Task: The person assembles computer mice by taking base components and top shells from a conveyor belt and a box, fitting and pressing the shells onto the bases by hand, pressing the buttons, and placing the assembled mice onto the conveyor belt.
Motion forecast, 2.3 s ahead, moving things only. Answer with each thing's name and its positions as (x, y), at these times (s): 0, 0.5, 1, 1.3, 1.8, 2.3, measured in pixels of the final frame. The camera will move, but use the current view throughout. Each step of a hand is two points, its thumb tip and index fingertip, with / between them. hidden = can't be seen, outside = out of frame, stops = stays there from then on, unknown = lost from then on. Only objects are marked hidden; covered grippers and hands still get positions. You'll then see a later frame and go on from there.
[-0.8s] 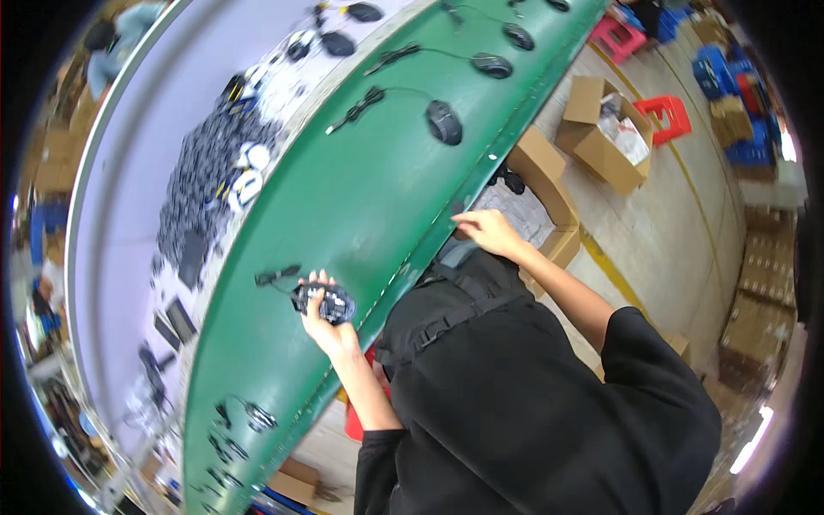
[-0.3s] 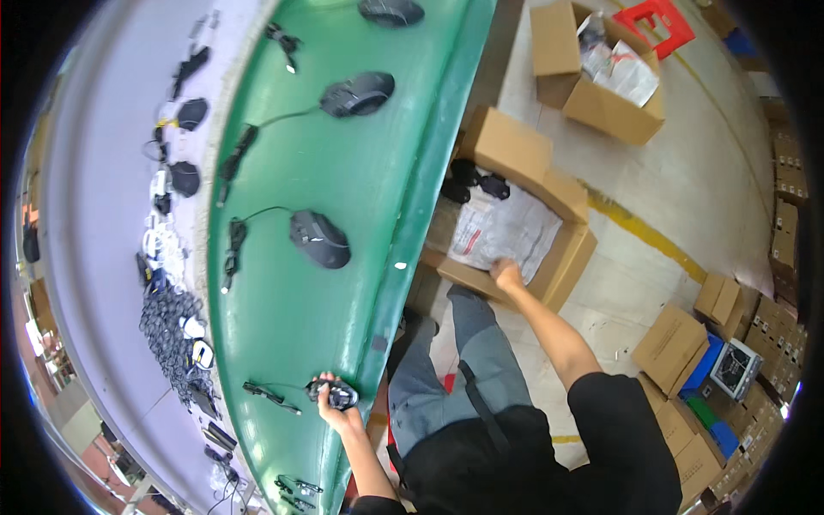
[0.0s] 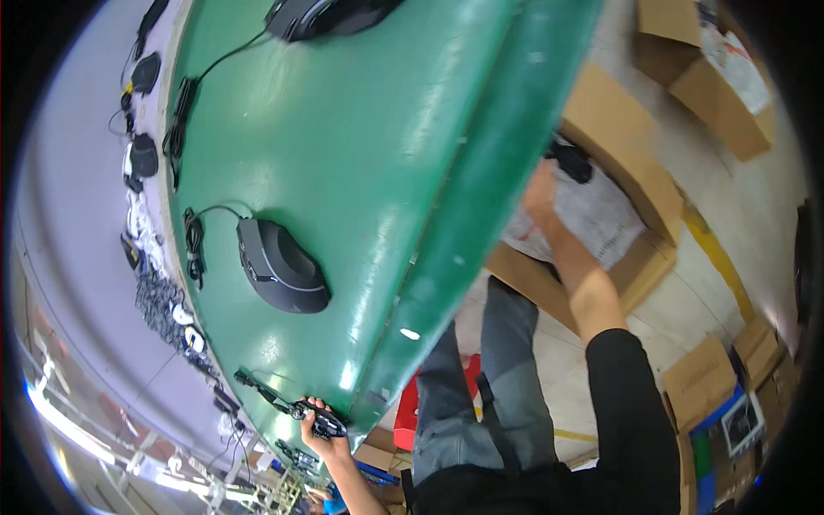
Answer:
open wired mouse base: (323, 421) (341, 407) (327, 474) (320, 476) (297, 493) (283, 505)
black mouse top shell: hidden (527, 305) (317, 355) (309, 338) (285, 505) (280, 505)
left hand: (310, 414)/(301, 397) (331, 404)/(322, 384) (317, 472)/(311, 458) (308, 473)/(303, 459) (277, 486)/(267, 469) (265, 502)/(250, 480)
right hand: (527, 174)/(532, 162) (523, 321)/(528, 293) (327, 350)/(310, 359) (321, 350)/(288, 321) (300, 509)/(267, 499) (305, 512)/(259, 501)

